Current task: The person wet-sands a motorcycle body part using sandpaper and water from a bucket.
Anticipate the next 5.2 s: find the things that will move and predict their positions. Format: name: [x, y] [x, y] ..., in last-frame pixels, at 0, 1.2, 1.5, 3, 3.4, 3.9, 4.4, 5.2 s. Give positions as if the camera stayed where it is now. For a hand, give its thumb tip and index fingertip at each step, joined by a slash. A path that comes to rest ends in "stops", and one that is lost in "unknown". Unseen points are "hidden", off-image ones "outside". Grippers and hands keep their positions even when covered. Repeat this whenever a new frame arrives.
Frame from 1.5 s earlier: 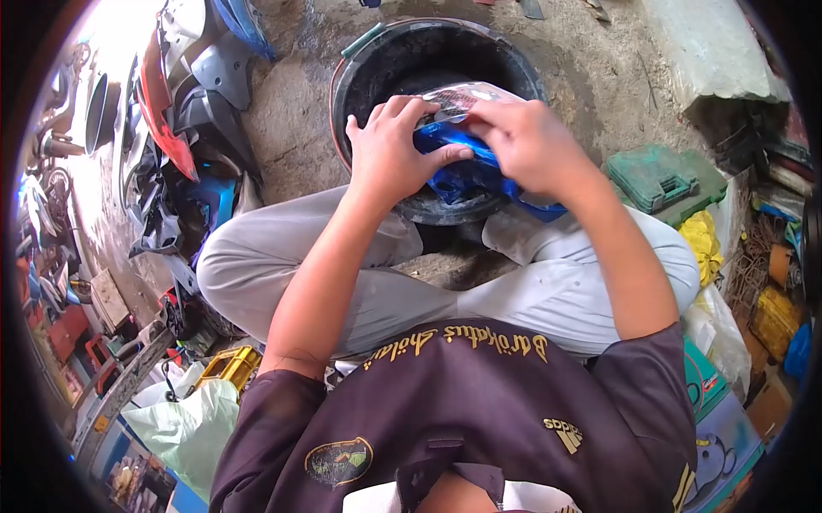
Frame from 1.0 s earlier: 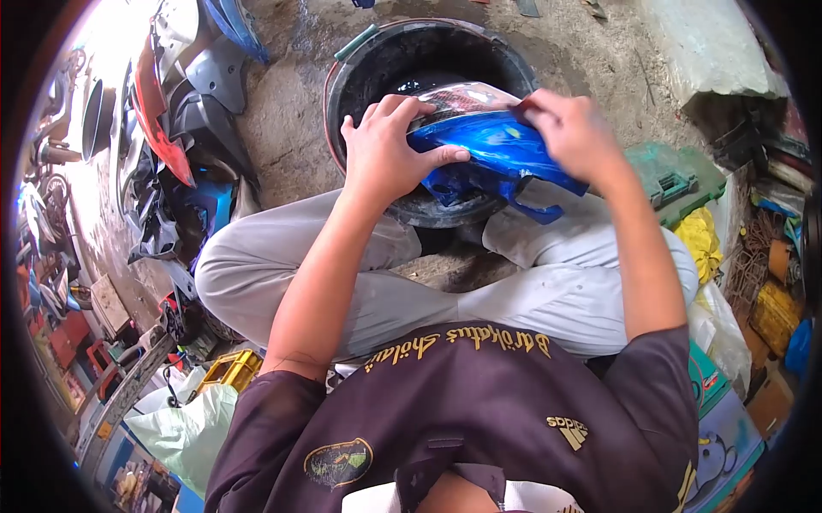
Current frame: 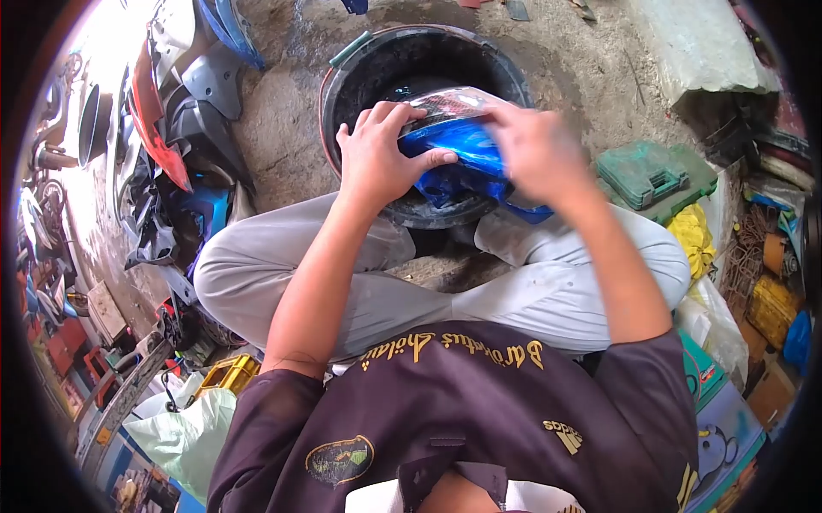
small piece of reddish sandpaper: [489, 118] [463, 131] [470, 140] [515, 138] [497, 153] [500, 165] [470, 162] [537, 151]
right hand: [496, 126]/[485, 118] [482, 137]/[481, 134] [486, 145]/[477, 136] [534, 150]/[522, 140] [517, 161]/[507, 151] [518, 175]/[512, 163] [494, 171]/[484, 164] [551, 159]/[544, 150]

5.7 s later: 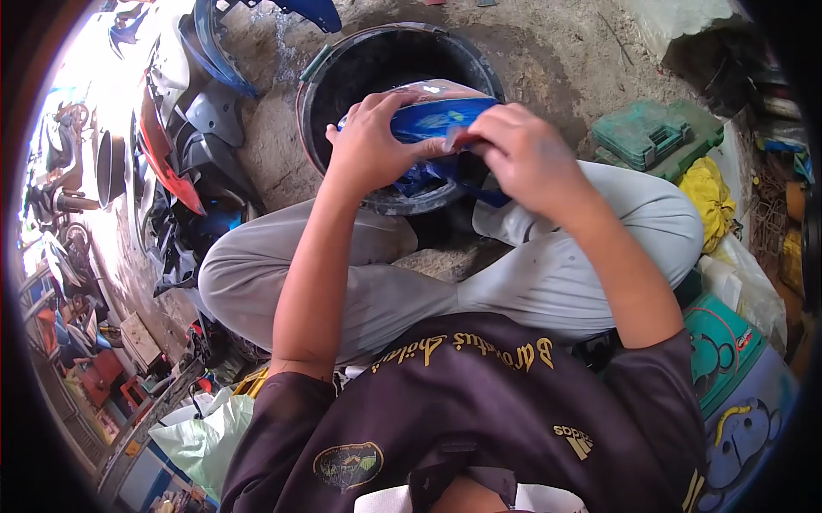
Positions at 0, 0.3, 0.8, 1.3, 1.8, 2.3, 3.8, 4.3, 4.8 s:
small piece of reddish sandpaper: [460, 139] [451, 132] [502, 131] [476, 128] [477, 116] [498, 105] [450, 109] [466, 99] [501, 105]
right hand: [491, 142]/[475, 130] [474, 141]/[459, 129] [508, 143]/[500, 129] [488, 137]/[481, 125] [494, 123]/[483, 115] [498, 110]/[489, 103] [460, 115]/[451, 104] [477, 107]/[467, 96] [502, 111]/[491, 100]

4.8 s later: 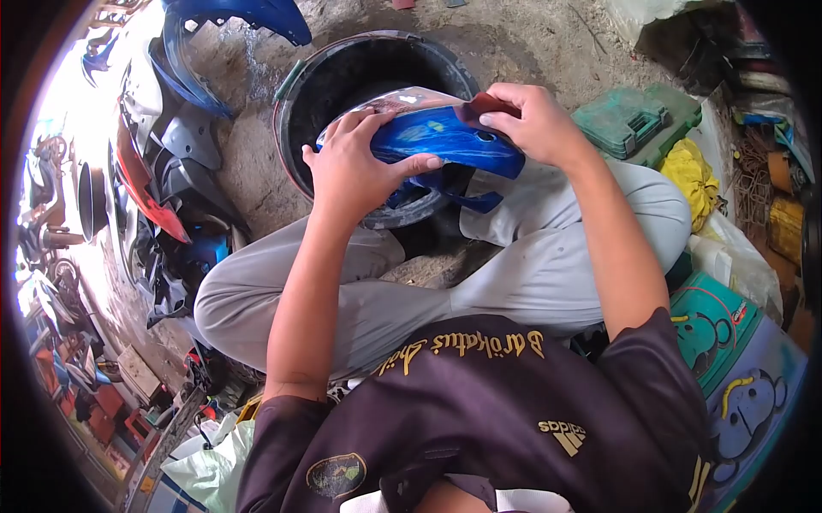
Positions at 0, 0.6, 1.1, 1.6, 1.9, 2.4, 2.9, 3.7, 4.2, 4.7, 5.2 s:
small piece of reddish sandpaper: [482, 109] [495, 83] [465, 106] [466, 109] [465, 121] [474, 113] [479, 104] [445, 112] [422, 115] [457, 102] [445, 98]
right hand: [482, 116]/[470, 105] [495, 92]/[486, 79] [470, 112]/[462, 104] [472, 115]/[462, 107] [473, 118]/[465, 110] [490, 115]/[477, 107] [475, 109]/[469, 102] [454, 108]/[452, 106] [433, 115]/[432, 110] [461, 102]/[458, 97] [450, 107]/[447, 100]

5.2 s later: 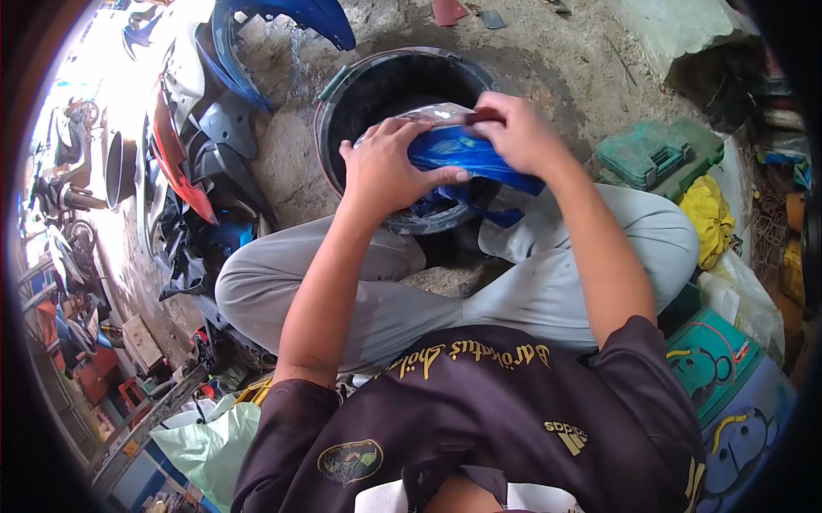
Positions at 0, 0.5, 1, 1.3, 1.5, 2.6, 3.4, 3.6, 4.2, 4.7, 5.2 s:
blue motorcycle headlight cowl: [452, 151] [442, 154] [415, 167] [424, 159] [418, 165] [415, 172] [417, 171] [425, 160] [432, 159] [445, 152] [445, 149]
small piece of reddish sandpaper: [478, 118] [477, 116] [380, 150] [425, 152] [380, 159] [376, 171] [378, 161] [438, 147] [429, 139] [482, 109] [472, 112]
left hand: [463, 186]/[428, 128] [392, 175]/[394, 126] [380, 161]/[388, 127] [384, 160]/[387, 127] [383, 159]/[386, 128] [384, 158]/[385, 127] [384, 158]/[385, 125] [385, 160]/[386, 129] [383, 159]/[385, 127] stops
right hand: [482, 127]/[479, 120] [481, 122]/[474, 117] [405, 151]/[387, 146] [435, 149]/[419, 147] [402, 150]/[388, 151] [401, 165]/[386, 168] [404, 156]/[390, 157] [453, 149]/[433, 149] [447, 134]/[439, 132] [483, 110]/[471, 106] [481, 118]/[465, 113]

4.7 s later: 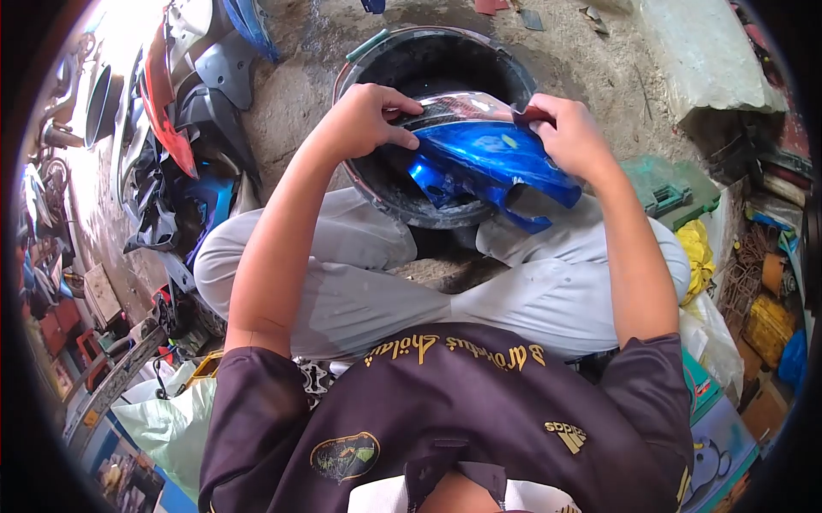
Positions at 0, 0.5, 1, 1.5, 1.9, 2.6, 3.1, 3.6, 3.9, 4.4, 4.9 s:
small piece of reddish sandpaper: [529, 117] [519, 117] [455, 133] [456, 149] [521, 129] [473, 172] [484, 179] [495, 156] [487, 174] [479, 160] [466, 143]
right hand: [531, 118]/[518, 111] [527, 126]/[510, 116] [491, 139]/[468, 134] [495, 149]/[465, 143] [538, 139]/[517, 131] [514, 172]/[504, 167] [502, 188]/[494, 179] [514, 171]/[504, 163] [510, 188]/[498, 174] [508, 172]/[492, 165] [495, 160]/[477, 159]

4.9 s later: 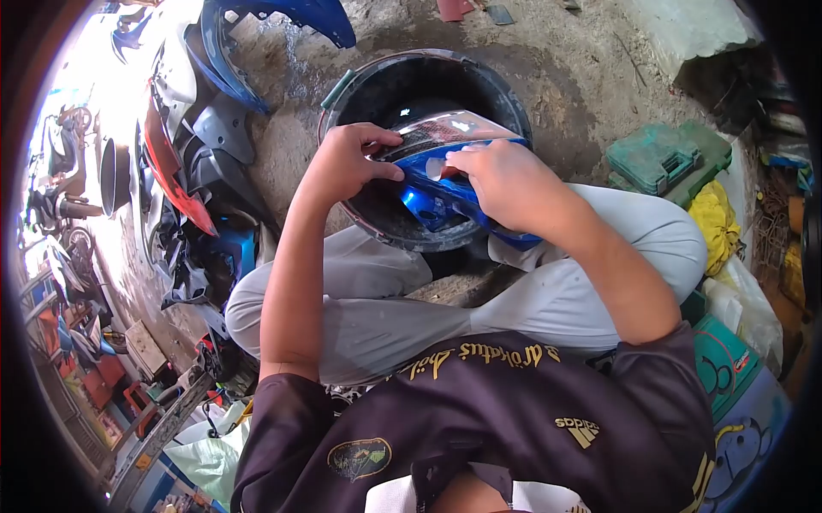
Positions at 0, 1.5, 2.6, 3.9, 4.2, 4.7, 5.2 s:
blue motorcycle headlight cowl: [455, 156] [462, 171] [466, 162] [365, 100] [362, 97] [363, 95] [372, 90]
small piece of reddish sandpaper: [441, 168] [490, 141] [516, 122] [458, 116] [467, 127] hidden hidden
left hand: [399, 178]/[398, 139] [396, 176]/[395, 138] [406, 182]/[397, 125] [354, 181]/[330, 124] [381, 166]/[370, 143] [389, 169]/[385, 154] [350, 161]/[335, 159]
right hand: [471, 179]/[456, 180] [506, 150]/[477, 142] [529, 132]/[512, 122] [463, 125]/[449, 116] [470, 133]/[466, 125] [464, 139]/[465, 138] [423, 111]/[414, 107]

